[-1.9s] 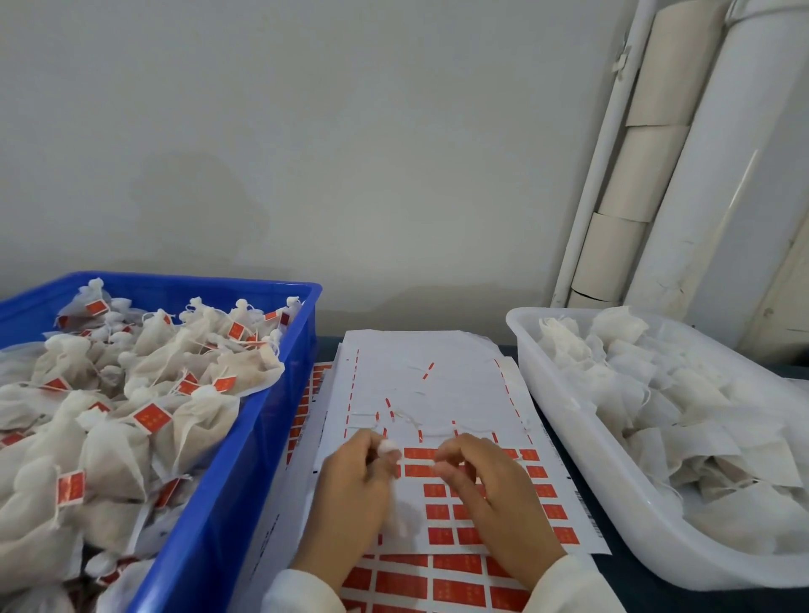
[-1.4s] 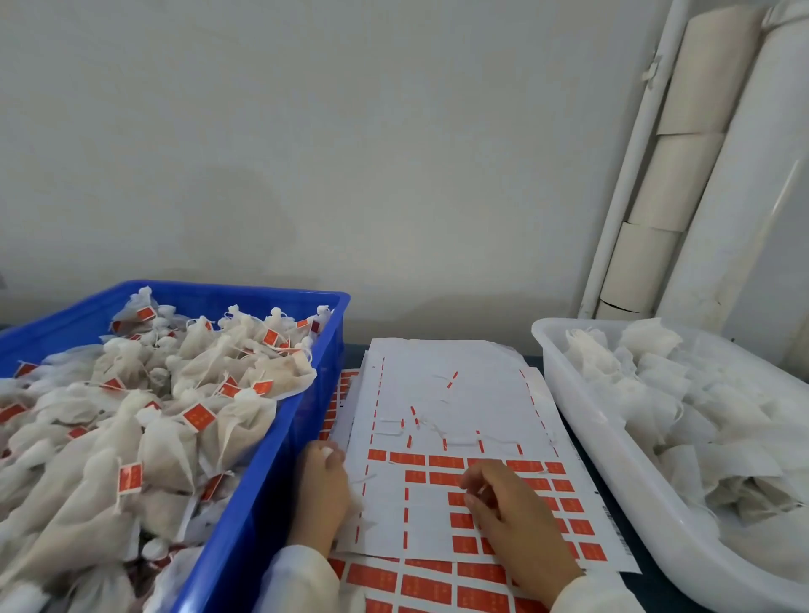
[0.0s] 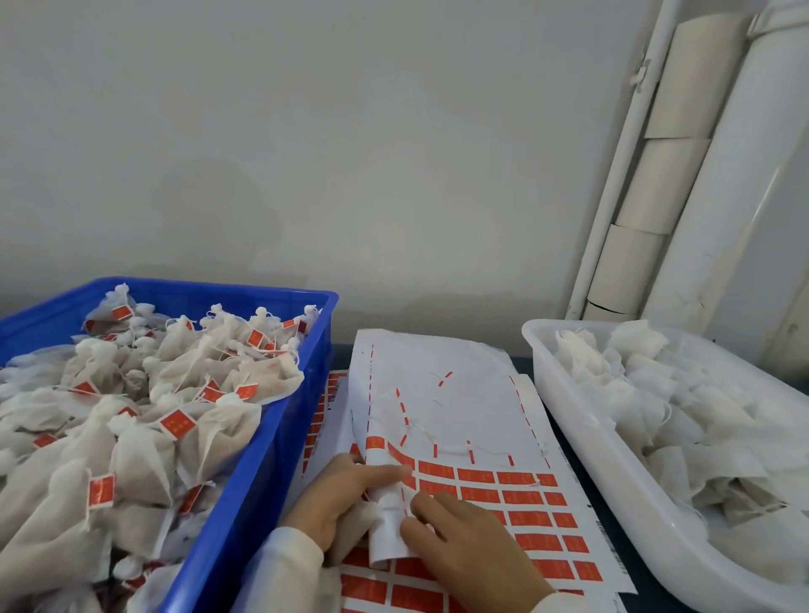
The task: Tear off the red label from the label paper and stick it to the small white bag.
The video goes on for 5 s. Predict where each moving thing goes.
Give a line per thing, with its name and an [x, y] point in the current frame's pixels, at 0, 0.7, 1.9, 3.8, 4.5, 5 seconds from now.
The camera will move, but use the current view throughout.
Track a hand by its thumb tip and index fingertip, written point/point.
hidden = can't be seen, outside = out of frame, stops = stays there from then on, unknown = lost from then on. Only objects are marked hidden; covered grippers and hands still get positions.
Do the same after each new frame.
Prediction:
small white drawstring bag: [353, 525] [352, 527] [351, 526] [424, 521] [446, 549] [458, 555]
red label: hidden [429, 490] [420, 480] [450, 453] [478, 439] [477, 445]
left hand: [411, 469]/[389, 465] [396, 478]/[383, 469] [391, 469]/[380, 459] [406, 413]/[421, 447] [466, 462]/[470, 482] [468, 494]/[471, 496]
right hand: [403, 589]/[403, 543] [387, 484]/[401, 479] [410, 470]/[412, 477] [428, 491]/[438, 493] [470, 466]/[465, 484] [482, 471]/[476, 477]

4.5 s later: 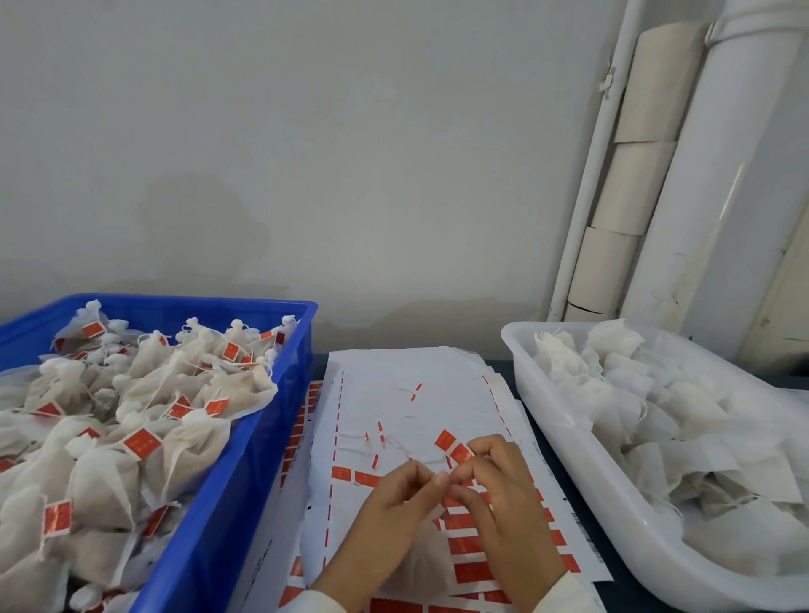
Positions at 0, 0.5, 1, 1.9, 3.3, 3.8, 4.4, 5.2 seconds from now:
red label: [453, 445] [453, 451] [461, 466] [445, 472] [445, 475] [457, 488] [451, 481] [449, 484]
left hand: [442, 469]/[448, 490] [446, 501]/[449, 503] [439, 478]/[441, 483] [444, 483]/[453, 488] [443, 472]/[451, 486] [399, 453]/[457, 502] [447, 477]/[453, 490] [451, 480]/[455, 502]
right hand: [447, 473]/[442, 492] [459, 478]/[453, 484] [473, 458]/[478, 439] [449, 468]/[464, 457] [450, 470]/[452, 470] [471, 462]/[466, 482] [490, 472]/[459, 470] [460, 488]/[452, 477]

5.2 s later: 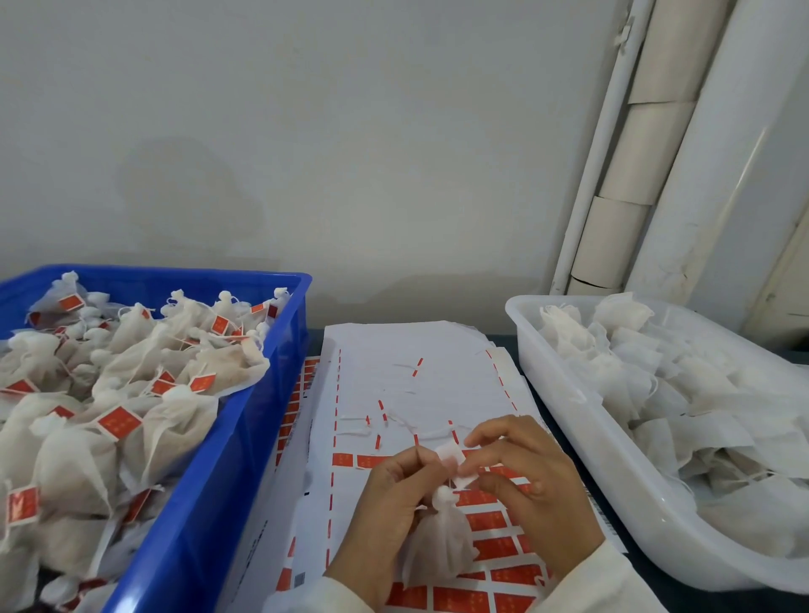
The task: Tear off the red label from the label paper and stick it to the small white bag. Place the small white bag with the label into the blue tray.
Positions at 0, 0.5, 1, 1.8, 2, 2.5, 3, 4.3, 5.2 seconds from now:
small white drawstring bag: [439, 541] [439, 535] [442, 543] [446, 542] [449, 546] [436, 541] [431, 536] [287, 497] [54, 539]
left hand: [456, 458]/[462, 481] [444, 452]/[457, 470] [463, 463]/[473, 477] [461, 458]/[476, 464] [481, 469]/[480, 468] [460, 453]/[462, 472] [437, 435]/[451, 464] [272, 434]/[267, 454] [69, 466]/[32, 421]
right hand: [467, 466]/[458, 456] [474, 449]/[473, 466] [473, 450]/[469, 462] [469, 451]/[467, 455] [467, 453]/[471, 403] [457, 450]/[454, 466] [449, 460]/[450, 470] [273, 463]/[295, 467] [199, 444]/[194, 441]

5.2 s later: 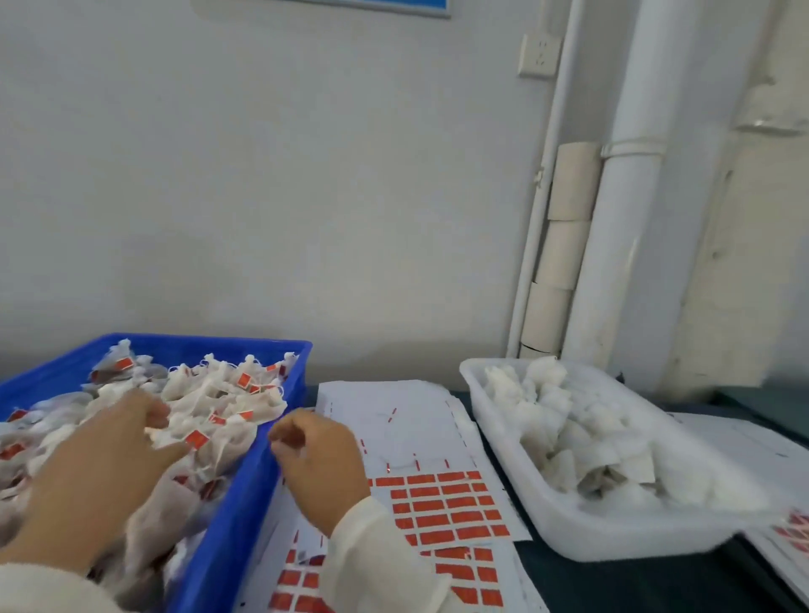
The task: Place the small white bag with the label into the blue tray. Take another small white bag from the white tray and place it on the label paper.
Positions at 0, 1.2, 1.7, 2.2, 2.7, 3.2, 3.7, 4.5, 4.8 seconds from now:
small white drawstring bag: hidden [577, 410] [409, 468] [399, 490] [414, 474] [402, 486] [391, 491] stops
left hand: [186, 455]/[169, 428] [387, 493]/[386, 494] [398, 439]/[404, 435] [391, 457]/[388, 469] [413, 477]/[412, 444] [413, 467]/[401, 451] [404, 471]/[405, 466] stops
right hand: [268, 437]/[263, 437] [602, 392]/[610, 415] [429, 430]/[430, 449] [404, 458]/[414, 454] [404, 464]/[416, 449] [413, 448]/[411, 459] [406, 463]/[405, 466] [405, 464]/[409, 471] [415, 465]/[422, 473]

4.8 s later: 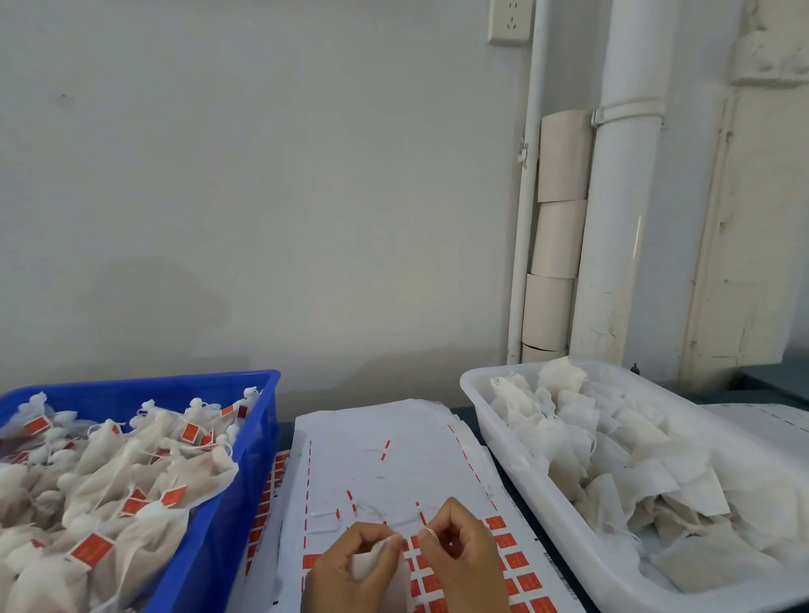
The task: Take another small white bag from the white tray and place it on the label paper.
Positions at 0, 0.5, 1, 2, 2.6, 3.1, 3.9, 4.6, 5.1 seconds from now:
small white drawstring bag: [387, 575] [377, 578] [379, 587] [388, 610] [387, 602] [378, 609] [380, 610] outside outside
left hand: [403, 540]/[400, 541] [383, 525]/[377, 527] [384, 525]/[398, 545] [408, 581]/[416, 556] [413, 583]/[425, 577] [385, 551]/[403, 577] [381, 547]/[393, 580] [387, 556]/[403, 578] [412, 571]/[420, 579]
right hand: [416, 530]/[426, 543] [440, 509]/[448, 531] [417, 537]/[427, 558] [384, 599]/[380, 596] [395, 563]/[397, 572] [393, 565]/[388, 577] [409, 544]/[403, 555] [397, 560]/[379, 554] [388, 553]/[379, 570]

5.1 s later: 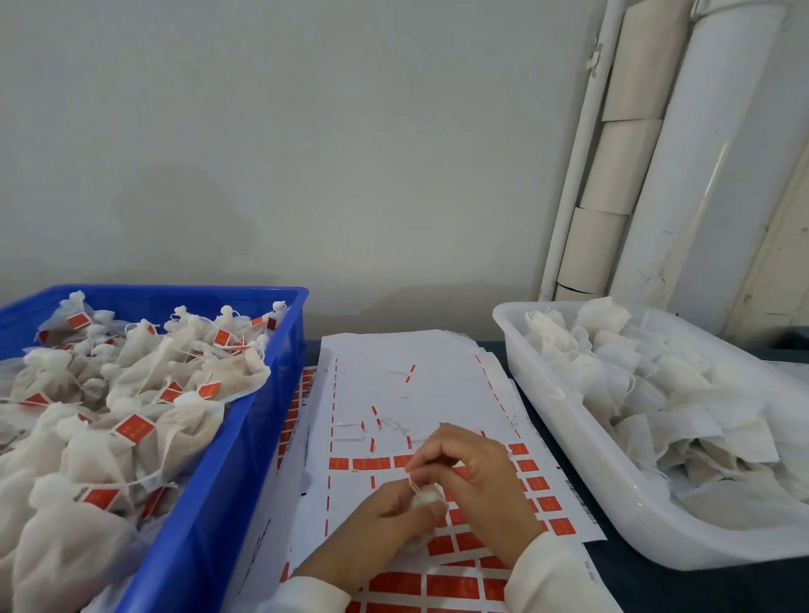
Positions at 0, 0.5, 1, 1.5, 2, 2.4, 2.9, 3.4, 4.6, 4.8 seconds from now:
small white drawstring bag: [421, 518] [411, 517] [405, 520] [406, 524] [406, 524] [404, 516] [404, 513] [403, 515] [400, 505] [400, 507]
left hand: [440, 480]/[446, 489] [424, 482]/[443, 507] [410, 463]/[431, 491] [394, 457]/[401, 463] [399, 456]/[406, 467] [408, 455]/[416, 463] [407, 455]/[409, 458] [403, 454]/[412, 469] [410, 467]/[398, 457] [410, 466]/[397, 458]
right hand: [416, 463]/[408, 476] [423, 465]/[410, 470] [423, 480]/[405, 481] [418, 481]/[403, 481] [409, 476]/[408, 485] stops

